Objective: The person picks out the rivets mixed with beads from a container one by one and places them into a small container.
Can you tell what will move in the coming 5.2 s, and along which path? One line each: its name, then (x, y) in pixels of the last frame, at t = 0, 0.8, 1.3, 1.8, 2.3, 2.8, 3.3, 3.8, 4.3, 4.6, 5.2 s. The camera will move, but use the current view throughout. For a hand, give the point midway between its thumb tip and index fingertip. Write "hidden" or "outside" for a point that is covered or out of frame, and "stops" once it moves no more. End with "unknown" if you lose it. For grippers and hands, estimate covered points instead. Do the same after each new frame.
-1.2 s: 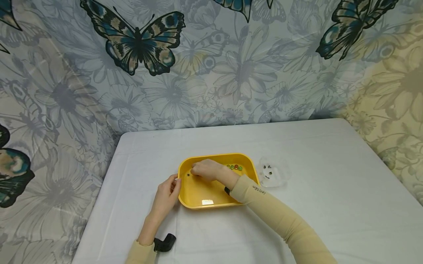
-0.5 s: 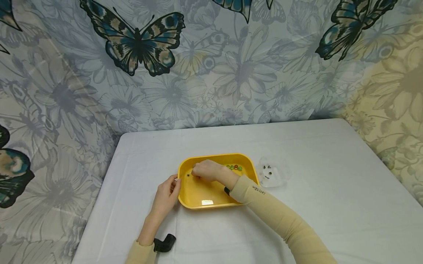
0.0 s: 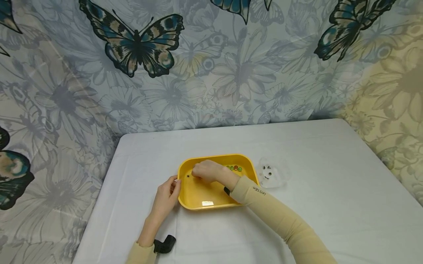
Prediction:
small metal rivet: hidden hidden hidden hidden hidden hidden hidden hidden (254, 160) (258, 161) (267, 164)
right hand: (205, 178) (205, 177) (209, 175) (210, 174) (223, 170) (233, 167) (244, 164) (251, 163) (258, 163) (263, 163) (272, 165)

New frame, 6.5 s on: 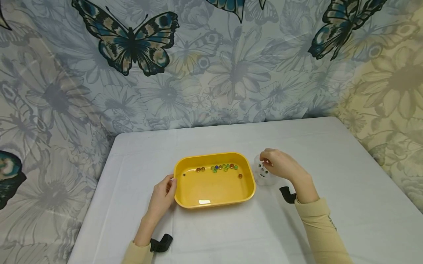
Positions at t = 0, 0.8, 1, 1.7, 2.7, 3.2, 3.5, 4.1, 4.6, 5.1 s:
right hand: (270, 164) (254, 160) (247, 159) (233, 158) (215, 165) (211, 167) (209, 167) (204, 171) stops

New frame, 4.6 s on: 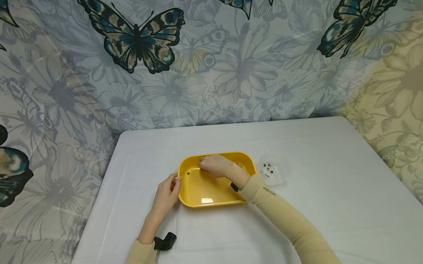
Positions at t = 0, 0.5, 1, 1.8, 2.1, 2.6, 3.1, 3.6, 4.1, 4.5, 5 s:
right hand: (208, 170) (208, 171) (208, 170) (211, 172) (214, 171) (214, 172) (213, 172) (210, 172) (212, 171) (213, 171) (219, 170)

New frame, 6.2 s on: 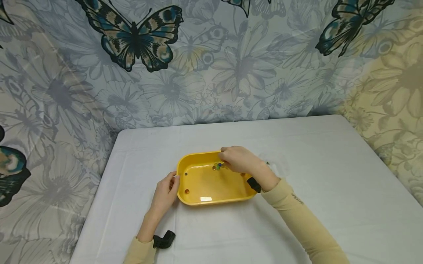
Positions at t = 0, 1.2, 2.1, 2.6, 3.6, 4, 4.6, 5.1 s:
right hand: (230, 163) (247, 161) (263, 160) (271, 162) (269, 161) (262, 157) (248, 155) (235, 155)

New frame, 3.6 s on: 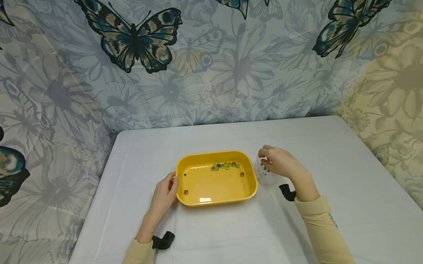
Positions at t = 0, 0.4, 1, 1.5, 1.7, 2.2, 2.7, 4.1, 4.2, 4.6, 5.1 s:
right hand: (267, 162) (261, 157) (247, 156) (234, 156) (229, 157) (220, 161) (213, 165) (200, 167) (199, 167) (197, 168) (194, 171)

